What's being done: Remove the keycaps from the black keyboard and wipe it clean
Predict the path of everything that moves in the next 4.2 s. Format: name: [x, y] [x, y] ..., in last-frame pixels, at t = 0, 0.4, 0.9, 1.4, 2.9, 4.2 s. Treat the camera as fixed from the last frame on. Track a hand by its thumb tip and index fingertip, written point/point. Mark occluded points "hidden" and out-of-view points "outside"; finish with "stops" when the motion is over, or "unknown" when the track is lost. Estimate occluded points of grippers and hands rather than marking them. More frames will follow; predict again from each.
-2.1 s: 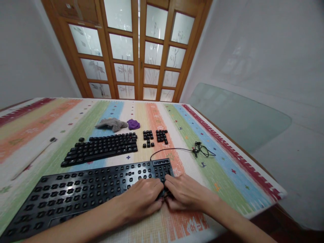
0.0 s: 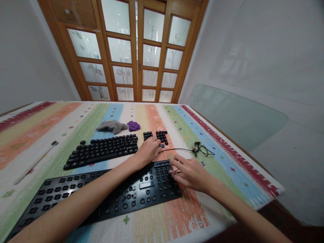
wire keycap puller with black handle: [175, 172] [177, 175] [175, 173] [171, 172] [173, 134] [180, 179]
left hand: [161, 148]/[159, 148] [160, 146]/[160, 146] [160, 145]/[160, 146] [158, 149]/[155, 152] [58, 154]/[59, 153] [66, 173]/[44, 185]
right hand: [174, 171]/[172, 169] [174, 177]/[178, 178] [172, 176]/[176, 178] [171, 175]/[174, 176] [168, 139]/[170, 138] [171, 184]/[179, 189]

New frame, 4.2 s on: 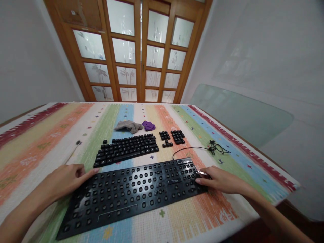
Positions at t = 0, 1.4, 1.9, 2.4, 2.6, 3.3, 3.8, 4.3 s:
black keyboard base: [139, 190] [139, 190] [139, 190] [139, 190] [139, 190] [139, 190] [147, 185] [150, 183]
wire keycap puller with black handle: [204, 175] [211, 168] [188, 136] [189, 136] [188, 135] [197, 150] [198, 156] [201, 154]
long black keycap: [199, 180] [208, 171] [185, 140] stops
left hand: [98, 170]/[79, 182] [104, 175]/[86, 184] [103, 175]/[86, 184] [103, 174]/[86, 184] [103, 174]/[86, 184] [102, 173]/[91, 181] [104, 172]/[94, 179] [105, 170]/[96, 176]
right hand: [196, 179]/[203, 184] [204, 167]/[209, 173] [184, 139]/[190, 142] [184, 138]/[189, 142] [184, 138]/[188, 142] [191, 151]/[195, 155] [192, 157]/[196, 161] [200, 153]/[197, 152]

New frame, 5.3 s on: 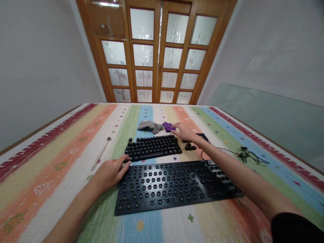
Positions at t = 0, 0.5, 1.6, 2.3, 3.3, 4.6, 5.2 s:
purple cleaning putty: [169, 127] [167, 124] [126, 169] [129, 173] [134, 175] [176, 170] [199, 167]
left hand: [129, 163]/[129, 162] [123, 159]/[123, 154] [123, 164]/[122, 162] [124, 164]/[125, 161] [125, 163]/[125, 161] [124, 163]/[129, 158] [127, 165]/[118, 174]
right hand: [172, 131]/[171, 130] [167, 123]/[168, 122] [129, 178]/[129, 176] [135, 176]/[133, 177] [140, 179]/[139, 181] [181, 171]/[177, 176] [204, 167]/[202, 172]

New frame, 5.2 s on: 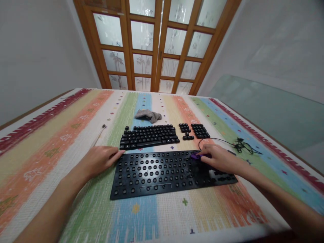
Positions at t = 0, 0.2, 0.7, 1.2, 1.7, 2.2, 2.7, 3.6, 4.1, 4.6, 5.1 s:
purple cleaning putty: [196, 156] [204, 156] [206, 157] [201, 157] [156, 160] [117, 162] [119, 167] [121, 169] [114, 170] [112, 187] [120, 182]
left hand: [123, 153]/[113, 161] [123, 153]/[113, 162] [122, 156]/[112, 163] [122, 154]/[114, 162] [121, 154]/[115, 161] [112, 157]/[119, 157] [112, 155]/[119, 154] [117, 158]/[120, 158] [116, 153]/[119, 152] [121, 157]/[121, 154] [120, 157]/[122, 155]
right hand: [201, 157]/[198, 161] [208, 156]/[205, 160] [210, 156]/[206, 161] [200, 157]/[196, 162] [160, 160]/[152, 158] [120, 162]/[113, 164] [123, 174]/[119, 177] [127, 173]/[124, 175] [120, 177]/[119, 178] [121, 199]/[117, 198] [125, 185]/[121, 185]

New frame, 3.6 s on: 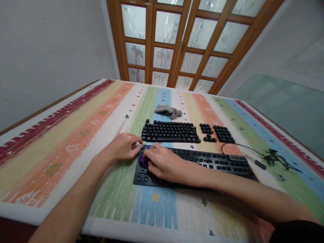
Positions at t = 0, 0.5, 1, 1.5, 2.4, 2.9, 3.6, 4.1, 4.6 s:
purple cleaning putty: [144, 157] [138, 158] [136, 172] [144, 169] [158, 158] [171, 159] [190, 161] [208, 163] [222, 165]
right hand: [149, 162]/[147, 163] [143, 165]/[141, 166] [143, 185]/[140, 183] [149, 172]/[144, 172] [166, 162]/[159, 161] [178, 163]/[172, 163] [196, 162]/[191, 165] [214, 162]/[208, 167] [230, 163]/[221, 167]

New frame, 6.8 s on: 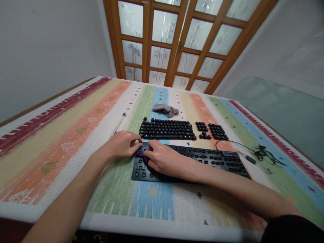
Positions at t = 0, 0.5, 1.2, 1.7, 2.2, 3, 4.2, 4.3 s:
purple cleaning putty: [142, 156] [144, 158] [148, 156] [154, 156] [149, 150] [150, 156] [175, 156] [178, 156]
left hand: [140, 145]/[141, 145] [141, 151]/[141, 146] [143, 151]/[140, 147] [146, 151]/[148, 151] [141, 152]/[137, 156] [139, 155]/[146, 161] [168, 168]/[166, 161] [171, 168]/[168, 162]
right hand: [149, 159]/[146, 158] [147, 162]/[147, 158] [155, 158]/[153, 157] [160, 157]/[158, 158] [149, 151]/[145, 150] [153, 158]/[150, 157] [177, 159]/[177, 159] [179, 158]/[179, 159]

